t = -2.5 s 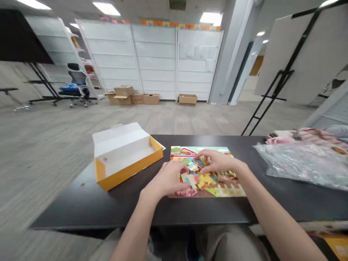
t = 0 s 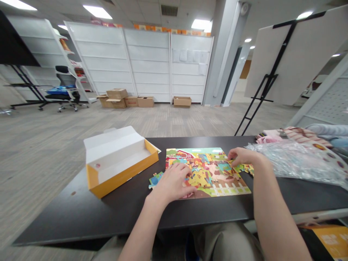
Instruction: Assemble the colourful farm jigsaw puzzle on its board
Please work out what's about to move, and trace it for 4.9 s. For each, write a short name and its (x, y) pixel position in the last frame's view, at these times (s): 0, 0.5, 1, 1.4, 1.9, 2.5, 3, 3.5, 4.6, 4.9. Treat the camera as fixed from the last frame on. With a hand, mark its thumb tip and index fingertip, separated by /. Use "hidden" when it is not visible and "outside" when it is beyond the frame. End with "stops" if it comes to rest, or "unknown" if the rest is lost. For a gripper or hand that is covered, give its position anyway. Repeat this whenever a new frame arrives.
blue and cream puzzle piece: hidden hidden (162, 181) (169, 174) (163, 170) (163, 172) (163, 172) (163, 172) (165, 172) (157, 175)
cream puzzle piece with teal patch: hidden (180, 188) (180, 188) (180, 188) hidden hidden (185, 179) stops
teal and green corner puzzle piece: hidden (221, 166) (225, 160) (216, 159) (198, 158) (173, 190) (170, 194) stops
left hand: (196, 191)/(191, 179) (176, 203)/(177, 172) (162, 186)/(162, 178) (170, 179)/(170, 172) (186, 182)/(186, 180) (171, 206)/(174, 187) (170, 200)/(172, 192) (167, 200)/(169, 193) (167, 176)/(164, 168) (158, 179)/(156, 170)
right hand: (232, 167)/(228, 160) (224, 174)/(219, 163) (225, 166)/(223, 156) (220, 152)/(222, 151) (199, 159)/(196, 155) (173, 182)/(170, 179) (181, 168)/(178, 170) (185, 164)/(182, 165) (181, 181)/(178, 175) (187, 178)/(186, 172)

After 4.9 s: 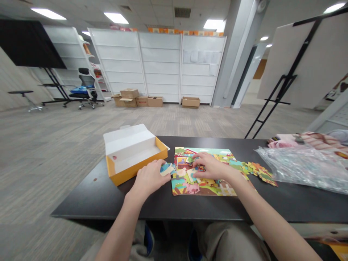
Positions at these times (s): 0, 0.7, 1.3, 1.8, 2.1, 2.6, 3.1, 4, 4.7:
blue and cream puzzle piece: (167, 170) (153, 180) (150, 182) stops
cream puzzle piece with teal patch: (192, 175) (207, 173) (192, 164) (203, 151) (215, 140) (235, 150) (240, 155) (244, 156) (244, 156)
green and sky-blue puzzle piece: hidden (195, 159) (195, 159) (195, 159) (195, 159) (195, 159) (195, 159) (203, 154) (206, 148)
left hand: (168, 174)/(165, 165) (153, 189)/(154, 173) (194, 168)/(193, 157) (189, 164)/(190, 158) (190, 166)/(188, 157) (195, 174)/(198, 171) (198, 178)/(198, 175) (189, 170)/(189, 168) (192, 162)/(188, 162)
right hand: (194, 175)/(194, 170) (206, 172)/(208, 167) (191, 163)/(194, 163) (205, 145)/(206, 149) (216, 142)/(217, 138) (238, 145)/(236, 146) (244, 150)/(242, 148) (207, 158)/(209, 152) (208, 151)/(208, 143)

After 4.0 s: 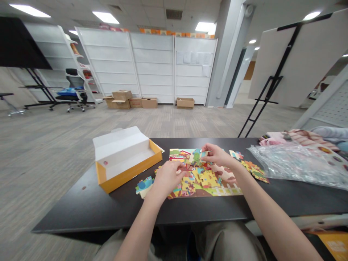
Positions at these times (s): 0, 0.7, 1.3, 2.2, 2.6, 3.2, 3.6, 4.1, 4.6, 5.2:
green and sky-blue puzzle piece: (198, 155) (200, 149) (202, 146) (189, 159) (182, 157) (173, 162) stops
yellow patterned puzzle piece: (207, 178) (207, 178) (207, 178) (207, 178) (207, 178) (215, 181) (223, 172) (227, 172) (223, 170) (215, 169)
left hand: (184, 172)/(184, 170) (186, 164)/(183, 164) (184, 170)/(184, 160) (173, 162)/(172, 160) (184, 164)/(180, 152) (170, 163)/(170, 158) (193, 178)/(191, 170) (199, 190)/(193, 180) (206, 183)/(202, 171) (201, 175)/(202, 164)
right hand: (202, 159)/(204, 153) (202, 152)/(202, 144) (206, 145)/(206, 143) (191, 156)/(193, 157) (192, 156)/(192, 154) (212, 182)/(216, 177) (222, 174)/(221, 169) (231, 167)/(232, 164) (224, 164)/(223, 164) (214, 163)/(216, 165)

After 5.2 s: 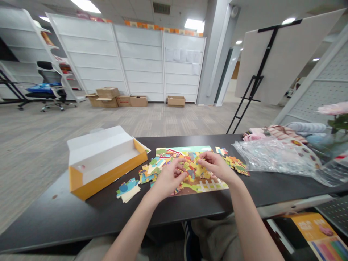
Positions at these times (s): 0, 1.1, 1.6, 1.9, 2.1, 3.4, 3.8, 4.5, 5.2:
yellow patterned puzzle piece: (198, 167) (184, 167) (176, 166) (151, 164) (138, 171) (137, 176) stops
orange and yellow puzzle piece: hidden hidden hidden hidden hidden (221, 154) (187, 169) (222, 175) (225, 176)
left hand: (186, 173)/(187, 162) (186, 167)/(181, 159) (180, 168)/(175, 159) (158, 165)/(152, 154) (142, 171)/(135, 159) (168, 164)/(170, 161) (189, 170)/(186, 158) (187, 176)/(190, 170) (187, 175)/(190, 170)
right hand: (198, 160)/(200, 162) (189, 167)/(194, 170) (184, 169)/(189, 173) (214, 156)/(214, 159) (229, 160)/(230, 160) (215, 159)/(217, 148) (190, 176)/(187, 160) (224, 179)/(222, 173) (220, 181)/(220, 174)

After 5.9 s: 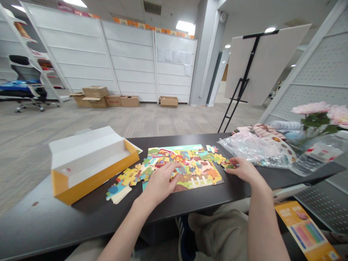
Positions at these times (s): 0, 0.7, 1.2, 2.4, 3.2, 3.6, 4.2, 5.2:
orange and yellow puzzle piece: (227, 165) (240, 165) (227, 158) (209, 177) stops
left hand: (178, 173)/(181, 167) (178, 174)/(182, 169) (182, 175)/(185, 171) (204, 190)/(200, 172) (204, 187)/(203, 180) (206, 187)/(205, 180) (204, 186)/(206, 182) (207, 185)/(206, 184)
right hand: (227, 169)/(229, 163) (237, 165)/(237, 163) (222, 162)/(223, 152) (203, 169)/(207, 169) (213, 175)/(212, 171) (212, 174)/(213, 171) (211, 174)/(213, 172) (235, 160)/(234, 162)

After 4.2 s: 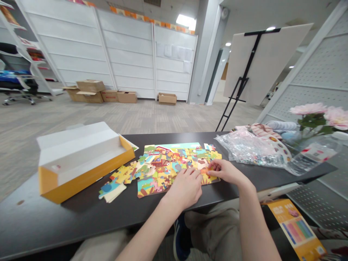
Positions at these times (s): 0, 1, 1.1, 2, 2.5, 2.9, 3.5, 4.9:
yellow and lime puzzle piece: (215, 155) (215, 155) (215, 155) (218, 160) (206, 155) (190, 160) (167, 177) (162, 180)
left hand: (201, 185)/(203, 181) (203, 183)/(202, 182) (203, 183)/(202, 183) (153, 170)/(154, 171) (173, 187)/(170, 179) (169, 191)/(171, 172) (123, 180)/(122, 172) (149, 193)/(149, 186)
right hand: (208, 173)/(210, 170) (232, 159)/(231, 161) (232, 161)/(231, 162) (216, 158)/(220, 155) (209, 152)/(211, 151) (195, 158)/(196, 152) (172, 175)/(172, 167) (174, 186)/(169, 178)

